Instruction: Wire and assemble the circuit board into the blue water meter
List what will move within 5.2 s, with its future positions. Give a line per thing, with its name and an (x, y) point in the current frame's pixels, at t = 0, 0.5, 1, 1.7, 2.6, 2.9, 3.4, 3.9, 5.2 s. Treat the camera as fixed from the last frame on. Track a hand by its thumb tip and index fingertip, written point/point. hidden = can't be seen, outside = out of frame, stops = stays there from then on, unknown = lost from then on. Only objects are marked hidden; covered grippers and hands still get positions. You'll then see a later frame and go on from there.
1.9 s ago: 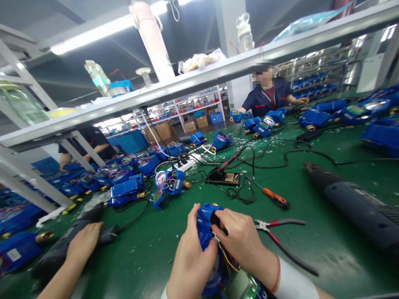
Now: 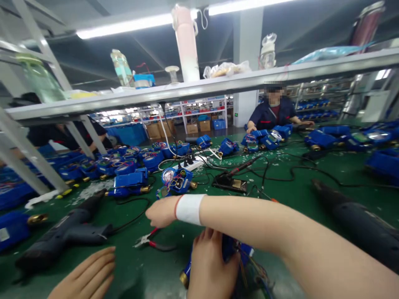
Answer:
blue water meter with wired circuit board: (219, 259) (231, 251) (228, 249) (226, 249) (225, 245) (225, 243) (217, 235) stops
left hand: (151, 249)/(159, 214) (228, 253)/(216, 211) (228, 250)/(220, 208) (231, 241)/(213, 205) (226, 237)/(230, 232) (225, 237)/(230, 242) (213, 222)/(221, 228) (213, 223)/(222, 228) (219, 226)/(225, 229)
right hand: (150, 222)/(156, 218) (244, 231)/(243, 228) (237, 230)/(233, 233) (235, 238)/(230, 237) (234, 244)/(231, 237) (240, 238)/(233, 236) (231, 231)/(230, 231) (230, 225)/(228, 227) (224, 221)/(232, 231)

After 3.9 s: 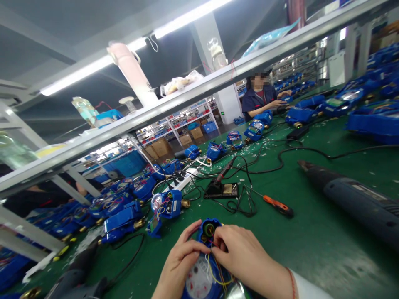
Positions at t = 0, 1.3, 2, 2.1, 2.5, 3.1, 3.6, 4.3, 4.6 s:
blue water meter with wired circuit board: (204, 262) (207, 262) (206, 263) (202, 262) (211, 260) (210, 263) (212, 271) (211, 267) (212, 261)
thin red and black wire: hidden hidden hidden hidden (250, 211) (268, 234) stops
left hand: (197, 251)/(209, 253) (202, 255)/(210, 256) (214, 261)/(207, 214) (215, 260)/(208, 214) (218, 265)/(207, 214) (219, 266)/(206, 216) (219, 269)/(207, 219) (217, 270)/(208, 220) (215, 261)/(205, 218)
right hand: (220, 246)/(218, 249) (215, 241)/(223, 253) (208, 249)/(215, 269) (210, 246)/(218, 269) (249, 197)/(266, 214) (227, 241)/(225, 250) (218, 241)/(225, 244) (215, 226)/(220, 245) (229, 236)/(221, 241)

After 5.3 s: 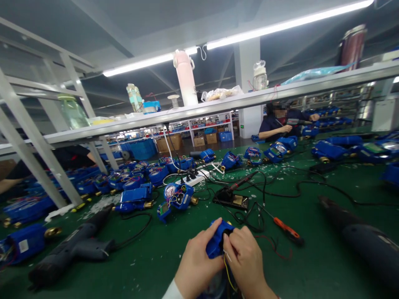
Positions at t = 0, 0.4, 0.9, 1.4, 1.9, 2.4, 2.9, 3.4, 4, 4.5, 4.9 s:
blue water meter with wired circuit board: (218, 257) (222, 260) (226, 266) (225, 265) (227, 262) (230, 265) (233, 264) (236, 268) (238, 266) (235, 259) (240, 263)
left hand: (225, 257)/(223, 220) (224, 253)/(222, 218) (230, 253)/(223, 215) (226, 253)/(223, 214) (232, 252)/(226, 213) (235, 252)/(227, 214) (239, 254)/(230, 215) (240, 254)/(232, 215) (242, 253)/(233, 214) (239, 254)/(229, 212) (243, 256)/(231, 213)
right hand: (227, 233)/(230, 252) (234, 230)/(240, 250) (230, 225)/(245, 249) (227, 231)/(235, 254) (233, 230)/(242, 252) (236, 233)/(246, 253) (240, 237)/(249, 258) (241, 240)/(250, 263) (245, 246)/(251, 267) (241, 234)/(240, 236) (240, 234)/(244, 240)

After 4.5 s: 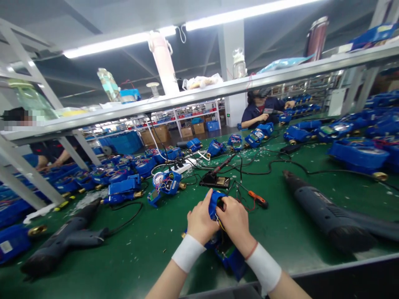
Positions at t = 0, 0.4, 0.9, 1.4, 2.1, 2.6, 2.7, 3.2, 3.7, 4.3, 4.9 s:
blue water meter with wired circuit board: (216, 224) (220, 226) (220, 225) (210, 216) (205, 207) (206, 197) stops
left hand: (219, 220)/(211, 190) (222, 221)/(213, 190) (223, 220)/(212, 190) (217, 214)/(211, 187) (211, 208)/(212, 186) (207, 197)/(212, 186) (205, 198)/(211, 187) (205, 201)/(210, 190) (202, 200)/(205, 188) (202, 196)/(204, 189) (205, 193)/(208, 188)
right hand: (221, 206)/(220, 207) (220, 205)/(223, 209) (219, 204)/(224, 209) (214, 201)/(217, 196) (218, 194)/(211, 191) (215, 192)/(211, 191) (215, 192)/(211, 193) (215, 194)/(214, 199) (216, 193)/(215, 187) (214, 189)/(210, 191) (213, 197)/(212, 181)

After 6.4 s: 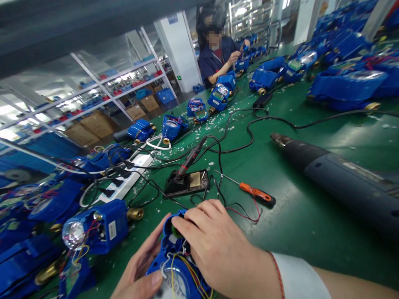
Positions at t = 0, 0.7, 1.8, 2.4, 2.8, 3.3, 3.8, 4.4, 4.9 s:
blue water meter with wired circuit board: (176, 264) (173, 278) (191, 284) (188, 289) (193, 280) (202, 276) (202, 277) (199, 265) (194, 258)
left hand: (161, 264)/(168, 220) (164, 268)/(170, 219) outside/(176, 222) outside/(177, 224) outside/(176, 222) (196, 290)/(175, 223) (198, 285)/(176, 223) (193, 285)/(174, 222) (193, 278)/(176, 218)
right hand: (186, 242)/(174, 225) (184, 237)/(184, 236) (198, 241)/(187, 236) (197, 247)/(188, 256) (201, 236)/(188, 238) (199, 237)/(199, 227) (190, 236)/(207, 237) (195, 233)/(201, 217) (198, 235)/(194, 229)

